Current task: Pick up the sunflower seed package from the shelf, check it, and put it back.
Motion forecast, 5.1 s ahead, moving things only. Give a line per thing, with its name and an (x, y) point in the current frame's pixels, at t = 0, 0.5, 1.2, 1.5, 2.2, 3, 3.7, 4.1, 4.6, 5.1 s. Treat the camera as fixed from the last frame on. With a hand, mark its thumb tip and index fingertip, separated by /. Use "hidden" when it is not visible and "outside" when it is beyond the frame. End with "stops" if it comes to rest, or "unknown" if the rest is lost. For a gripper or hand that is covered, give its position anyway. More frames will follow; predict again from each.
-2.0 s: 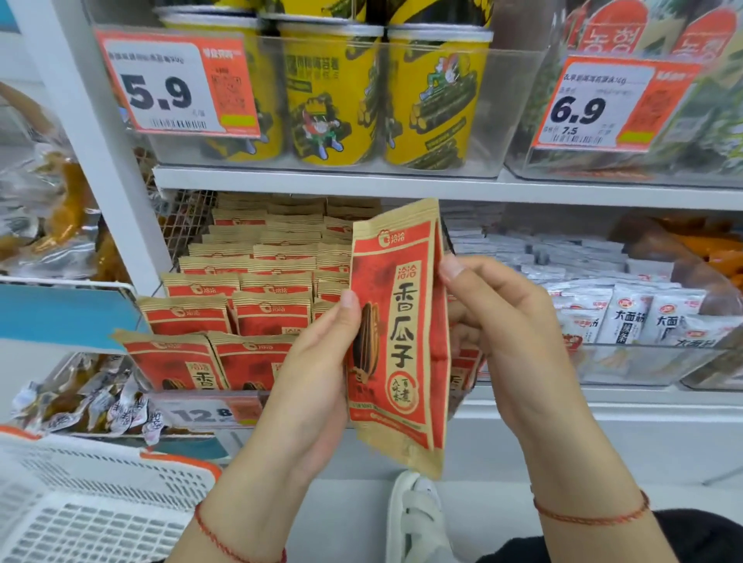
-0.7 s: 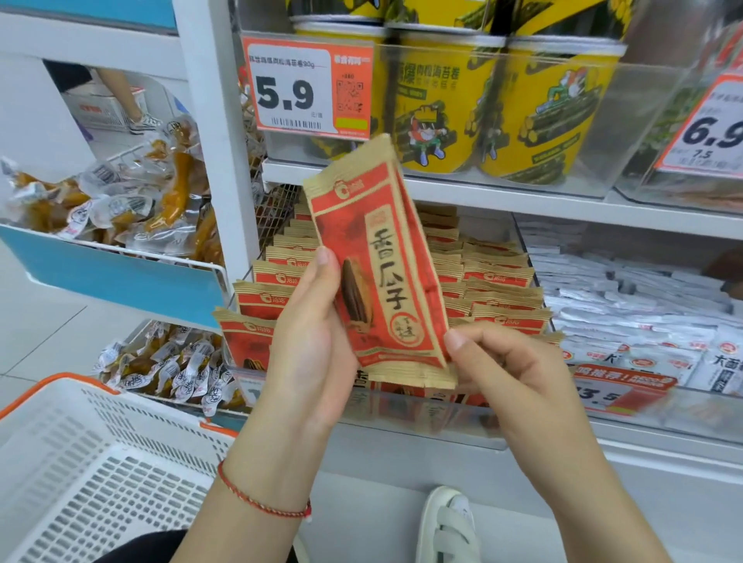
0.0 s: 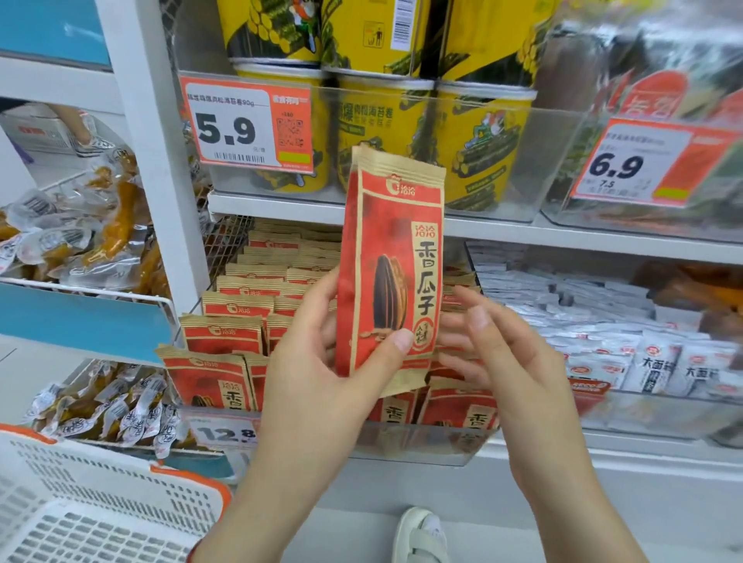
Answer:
red and tan sunflower seed packet: (391, 269) (421, 308) (437, 304) (490, 298) (488, 298) (626, 309) (489, 256) (446, 254) (441, 253) (434, 253)
left hand: (419, 337)/(379, 267) (405, 349)/(395, 273) (426, 361)/(415, 276) (396, 343)/(409, 332) (401, 333)/(400, 345) (502, 321)/(497, 259) (480, 289)/(439, 267) (477, 290)/(438, 268) stops
right hand: (463, 301)/(448, 286) (465, 240)/(464, 210) (443, 286)/(465, 238) (503, 275)/(497, 251) (506, 281)/(503, 251) (659, 340)/(670, 331) (516, 268)/(504, 251) (468, 247)/(470, 251) (487, 262)/(482, 245) (474, 265)/(463, 242)

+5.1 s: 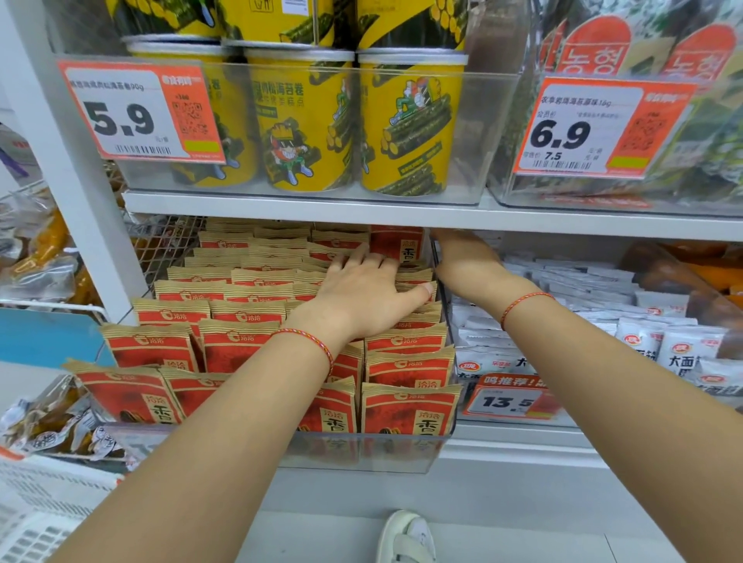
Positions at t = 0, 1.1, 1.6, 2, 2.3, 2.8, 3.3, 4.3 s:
red and tan sunflower seed packet: hidden (416, 260) (463, 255) (456, 316) (467, 439) outside outside outside
left hand: (428, 282)/(397, 256) (431, 293)/(402, 252) (426, 268)/(444, 237) (429, 346)/(401, 258) (435, 469)/(418, 381) outside/(417, 517) (399, 542)/(430, 530) (405, 533)/(451, 561)
right hand: (438, 256)/(426, 232) (438, 276)/(425, 241) (471, 256)/(471, 240) (493, 282)/(477, 266) (521, 391)/(477, 383) (465, 512)/(437, 530) (469, 499)/(446, 516) (457, 500)/(444, 536)

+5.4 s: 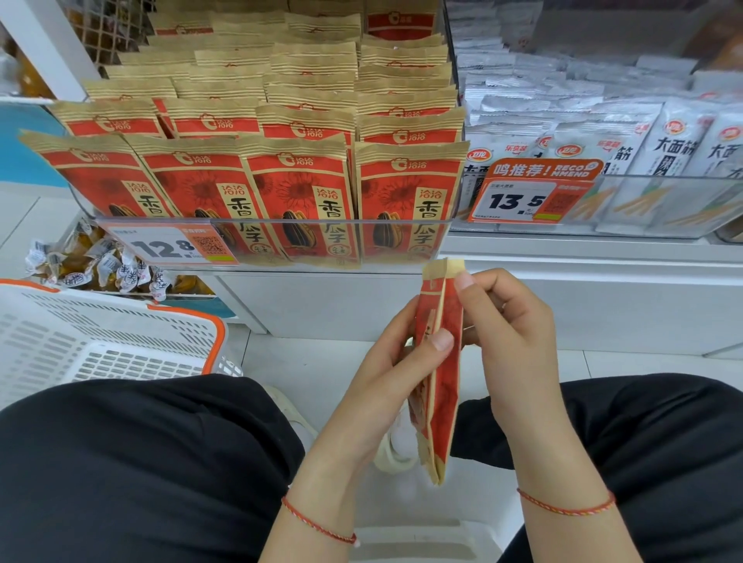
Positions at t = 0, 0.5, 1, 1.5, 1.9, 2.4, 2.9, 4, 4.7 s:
red and tan sunflower seed packet: (438, 366) (452, 307) outside outside outside hidden hidden outside (406, 4)
left hand: (455, 337)/(449, 292) (457, 310)/(432, 247) (500, 91)/(496, 9) outside outside outside outside (375, 21)/outside (397, 72)/(384, 25)
right hand: (459, 275)/(446, 302) (508, 221)/(488, 226) outside outside outside outside unknown

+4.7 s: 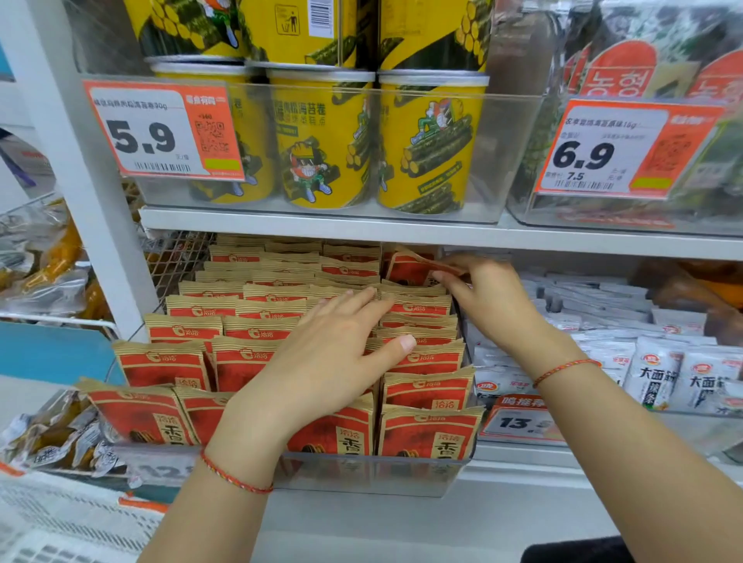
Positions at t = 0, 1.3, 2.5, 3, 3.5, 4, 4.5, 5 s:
red and tan sunflower seed packet: (418, 268) (407, 268) (409, 261) (411, 254) (411, 254) (411, 254) (411, 254) (405, 257)
red and tan sunflower seed packet: hidden hidden (414, 278) (414, 278) (415, 281) (402, 288) (356, 270) (296, 268)
left hand: (416, 335)/(402, 284) (417, 332)/(402, 283) (416, 331)/(403, 283) (416, 333)/(402, 279) (408, 315)/(380, 248) (356, 302)/(374, 287) (306, 265)/(324, 257) (254, 252)/(255, 244)
right hand: (434, 268)/(433, 258) (422, 246)/(431, 243) (427, 264)/(435, 268) (437, 256)/(439, 254) (445, 257)/(443, 271) (463, 262)/(457, 292) (450, 269)/(423, 270) (420, 240)/(425, 248)

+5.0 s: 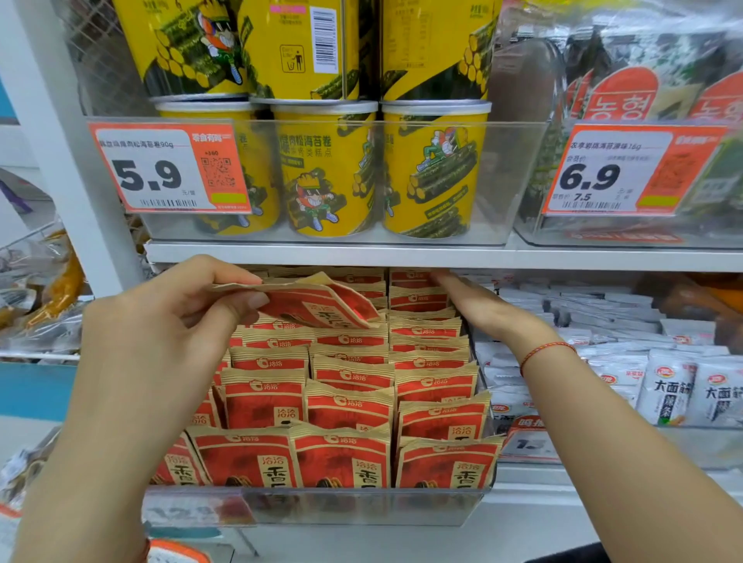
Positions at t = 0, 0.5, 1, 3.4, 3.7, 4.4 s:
red and tan sunflower seed packet: (412, 280) (412, 283) (417, 293) hidden hidden (424, 290)
red and tan sunflower seed packet: (308, 302) (310, 304) (321, 300) (412, 332) (424, 326) (395, 264)
left hand: (265, 288)/(266, 281) (269, 290)/(268, 280) (278, 289)/(285, 274) (389, 315)/(425, 302) (378, 299)/(408, 290) (369, 305)/(356, 257)
right hand: (425, 260)/(429, 266) (426, 265)/(432, 275) (432, 295)/(426, 269) (441, 220)/(419, 231) (463, 187)/(447, 222) (476, 218)/(444, 208)

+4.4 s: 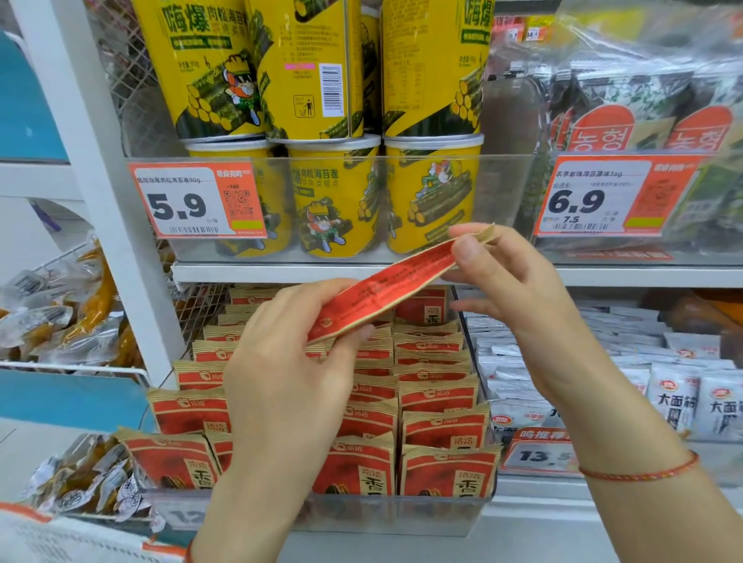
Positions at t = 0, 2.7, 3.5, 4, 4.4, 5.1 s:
red and tan sunflower seed packet: (395, 284) (387, 309) (428, 282) (521, 278) (485, 293) (427, 310)
right hand: (463, 245)/(439, 233) (386, 318)/(397, 224) (488, 216)/(438, 287) (572, 269)/(547, 250) (534, 288)/(516, 253) (442, 300)/(448, 300)

